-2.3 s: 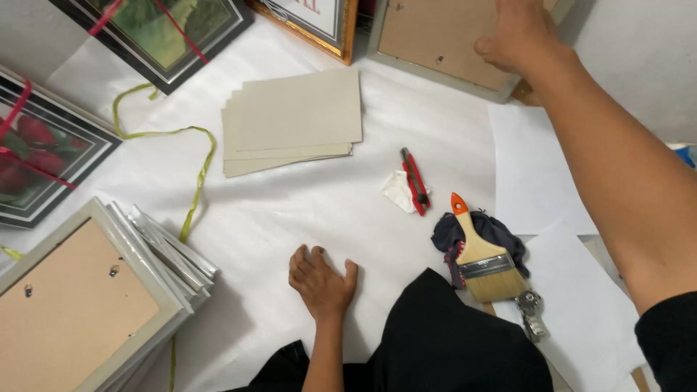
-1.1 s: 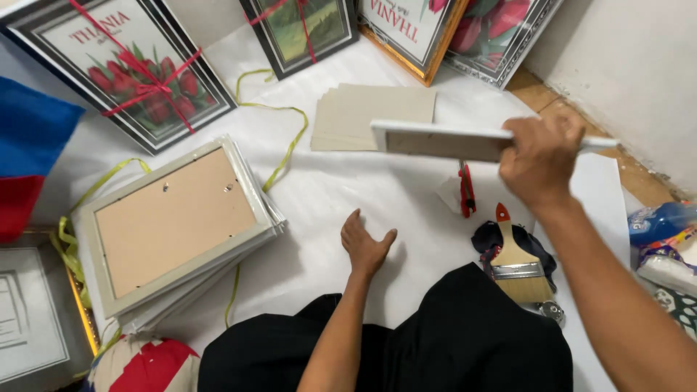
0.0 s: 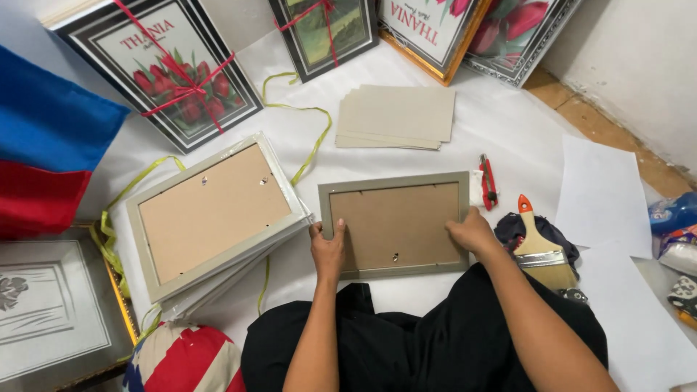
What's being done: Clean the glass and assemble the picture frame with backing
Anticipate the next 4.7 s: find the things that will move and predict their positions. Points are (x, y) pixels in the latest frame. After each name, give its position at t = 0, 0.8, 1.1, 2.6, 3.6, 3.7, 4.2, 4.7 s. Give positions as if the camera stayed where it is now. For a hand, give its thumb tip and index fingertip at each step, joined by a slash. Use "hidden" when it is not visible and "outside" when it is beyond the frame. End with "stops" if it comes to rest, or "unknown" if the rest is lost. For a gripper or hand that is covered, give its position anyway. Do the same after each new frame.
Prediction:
paintbrush with orange-tipped handle: (539, 250) (539, 250) (539, 250) (479, 215) (399, 247) (428, 242) (420, 246) (471, 219)
left hand: (344, 219)/(326, 224) (343, 230)/(325, 217) (339, 240)/(303, 234) (360, 247)/(306, 237) (334, 235)/(303, 239) (335, 236)/(304, 239) (337, 236)/(303, 238) (345, 236)/(304, 239)
right hand: (448, 227)/(468, 212) (448, 213)/(460, 205) (518, 225)/(548, 216) (479, 208)/(487, 213) (406, 249)/(398, 242) (439, 239)/(431, 235) (424, 248)/(421, 238) (473, 210)/(486, 212)

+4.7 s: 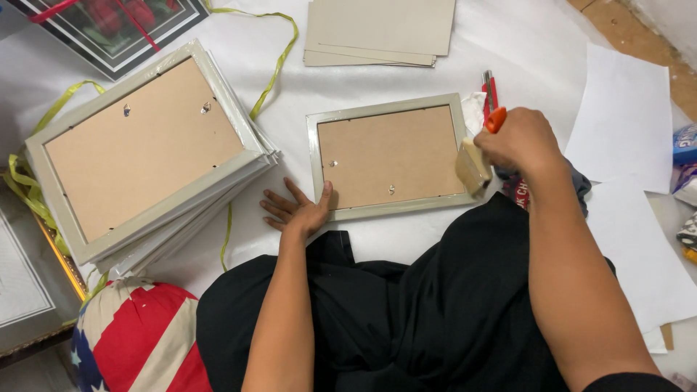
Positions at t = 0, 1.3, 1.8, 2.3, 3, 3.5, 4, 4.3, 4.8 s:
paintbrush with orange-tipped handle: (479, 155) (460, 113) (435, 138) (461, 147) (399, 169) (411, 172) (464, 124) (370, 139) (335, 158)
right hand: (482, 144)/(497, 146) (471, 101)/(473, 101) (451, 121)/(457, 125) (475, 126)/(482, 135) (411, 158)/(411, 159) (426, 164)/(425, 163) (476, 111)/(486, 120) (382, 154)/(383, 147) (353, 159)/(348, 155)

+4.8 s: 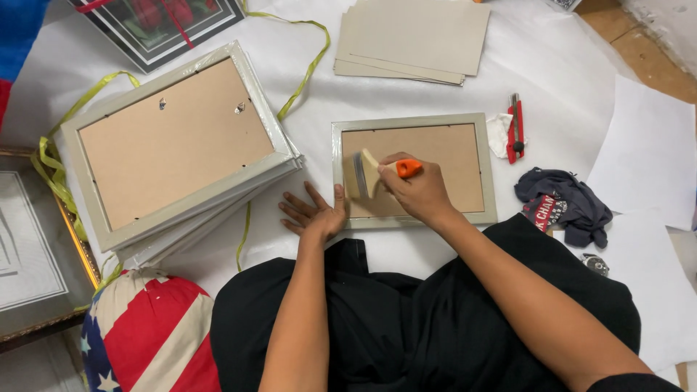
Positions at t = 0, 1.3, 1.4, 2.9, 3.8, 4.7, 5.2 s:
brown backing board: (413, 171) (413, 171) (413, 171) (417, 171) (564, 65) (572, 97) (572, 97)
paintbrush with orange-tipped handle: (376, 172) (589, 204) stops
left hand: (342, 180)/(304, 183) (349, 177)/(335, 176) (349, 177)/(335, 177) (361, 168)/(359, 170) (374, 172)/(344, 149) (343, 175)/(329, 175) (353, 176)/(332, 157)
right hand: (383, 173)/(377, 169) (481, 173)/(499, 172) (482, 175)/(501, 177) (496, 186)/(498, 188) (601, 118)/(595, 111) (467, 170)/(485, 165) (455, 155)/(474, 129)

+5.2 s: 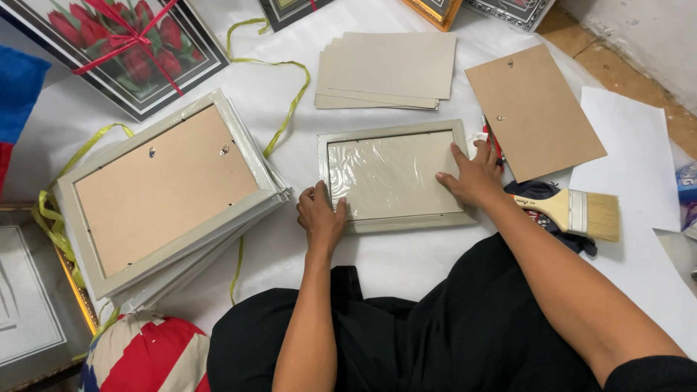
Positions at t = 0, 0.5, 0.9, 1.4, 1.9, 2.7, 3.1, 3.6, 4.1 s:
clear plastic sheet: (393, 176) (386, 184) (407, 244) (422, 273) (388, 269) stops
left hand: (344, 200)/(322, 182) (348, 203)/(324, 175) (365, 233)/(375, 200) (385, 281)/(388, 265) (462, 350)/(422, 326) (427, 278)/(416, 275) (500, 375)/(483, 359) (363, 307)/(357, 295) (362, 343)/(362, 339)
right hand: (439, 172)/(455, 147) (435, 188)/(439, 184) (449, 242)/(448, 243) (478, 282)/(473, 262) (510, 299)/(519, 273) (610, 271)/(602, 266) (472, 287)/(468, 271) (469, 281)/(463, 267) (425, 306)/(417, 286)

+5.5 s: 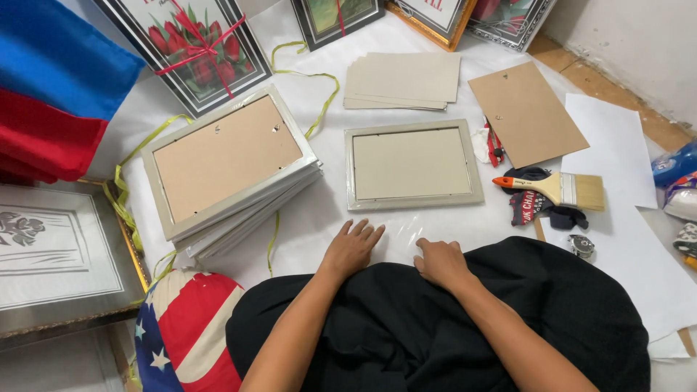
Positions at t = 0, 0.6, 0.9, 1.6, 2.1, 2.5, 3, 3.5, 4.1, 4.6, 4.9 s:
grey-beige paper sheet: (411, 164) (411, 164) (411, 164) (405, 166) (398, 163) (403, 167) (393, 158) (404, 149) (420, 53) (404, 88) (403, 88)
left hand: (367, 248)/(380, 227) (364, 219)/(326, 204) (368, 226)/(327, 206) (369, 226)/(327, 207) (368, 227)/(326, 205) (368, 229)/(326, 207) (369, 229)/(326, 206) (371, 231)/(327, 207) (369, 234)/(326, 211) (367, 227)/(327, 209) (357, 218)/(323, 209)
right hand: (420, 259)/(422, 245) (414, 230)/(424, 222) (418, 187)/(450, 184) (401, 190)/(450, 174) (423, 163)/(461, 164) (407, 184)/(453, 175) (390, 181)/(434, 166) (433, 185)/(433, 165) (469, 46)/(463, 46) (438, 127)/(437, 106) (517, 156)/(520, 148)

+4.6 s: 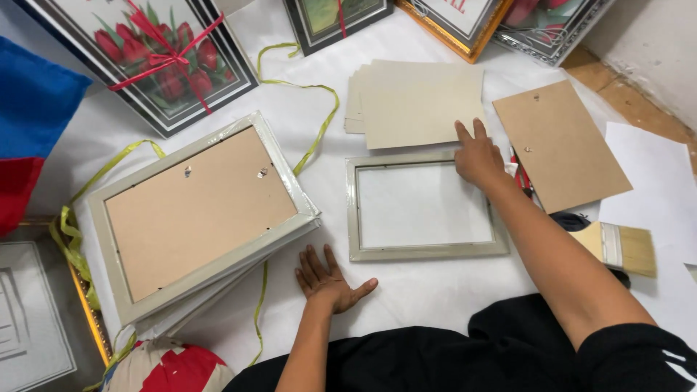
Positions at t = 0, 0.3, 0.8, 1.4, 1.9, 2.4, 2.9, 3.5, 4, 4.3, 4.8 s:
paintbrush with orange-tipped handle: (601, 244) (601, 244) (594, 241) (447, 191) (467, 214) (383, 218) (433, 195) (469, 168) (468, 166) (394, 169) (489, 163)
left hand: (377, 276)/(327, 246) (363, 263)/(322, 245) (347, 244)/(320, 248) (366, 245)/(323, 237) stops
right hand: (460, 152)/(459, 125) (556, 199)/(558, 187) (544, 241)/(548, 227) (463, 188)/(465, 183) (478, 208)/(477, 202) (390, 213)/(388, 210) (447, 187)/(444, 180) (477, 163)/(485, 164) (481, 149)/(483, 152) (407, 161)/(403, 160) (498, 152)/(502, 152)

